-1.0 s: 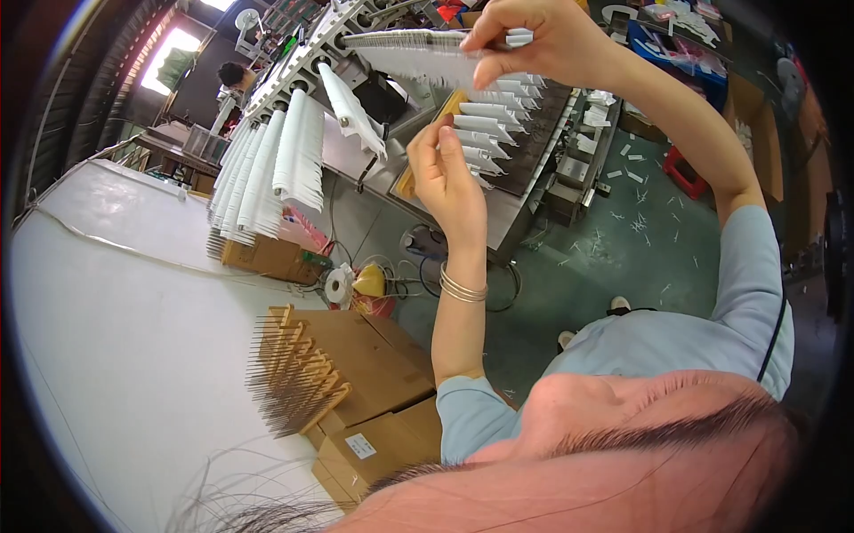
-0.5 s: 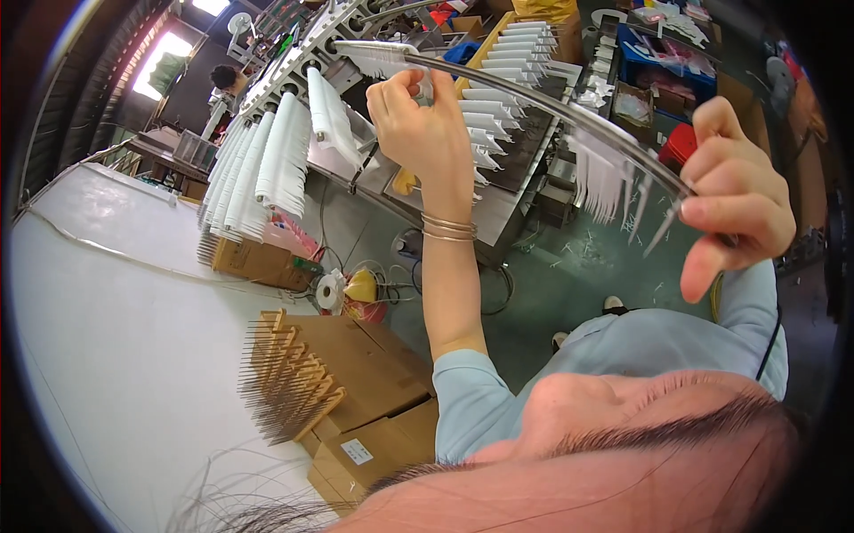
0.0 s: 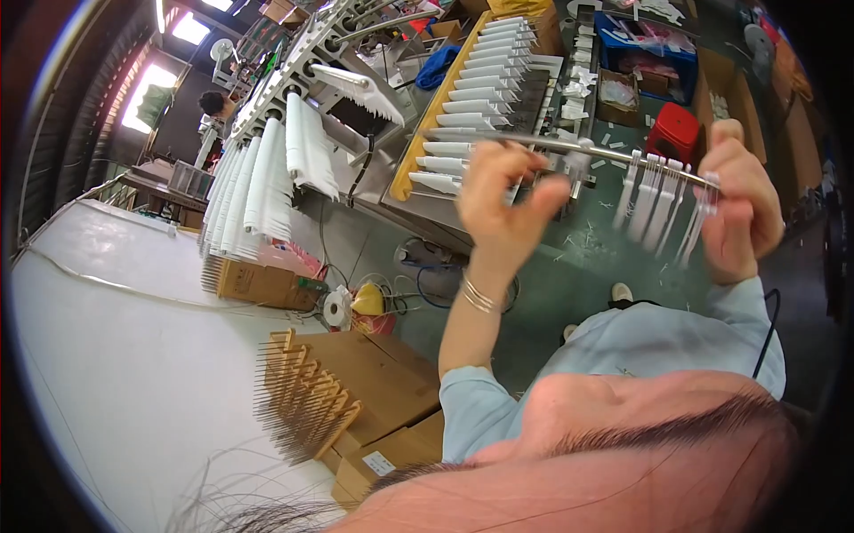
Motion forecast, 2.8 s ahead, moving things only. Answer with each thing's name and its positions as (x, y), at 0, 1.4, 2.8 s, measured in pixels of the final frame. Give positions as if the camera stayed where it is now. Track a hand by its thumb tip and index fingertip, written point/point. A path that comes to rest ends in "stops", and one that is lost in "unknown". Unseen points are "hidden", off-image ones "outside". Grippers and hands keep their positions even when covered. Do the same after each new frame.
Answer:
long metal rod: (594, 152) (580, 209) (584, 172)
bunch of white tags: (440, 177) (440, 177) (572, 179)
left hand: (570, 176)/(536, 165) (421, 203)/(418, 194) (482, 187)/(484, 178)
right hand: (721, 252)/(714, 197) (667, 228)/(646, 235) (688, 183)/(673, 200)

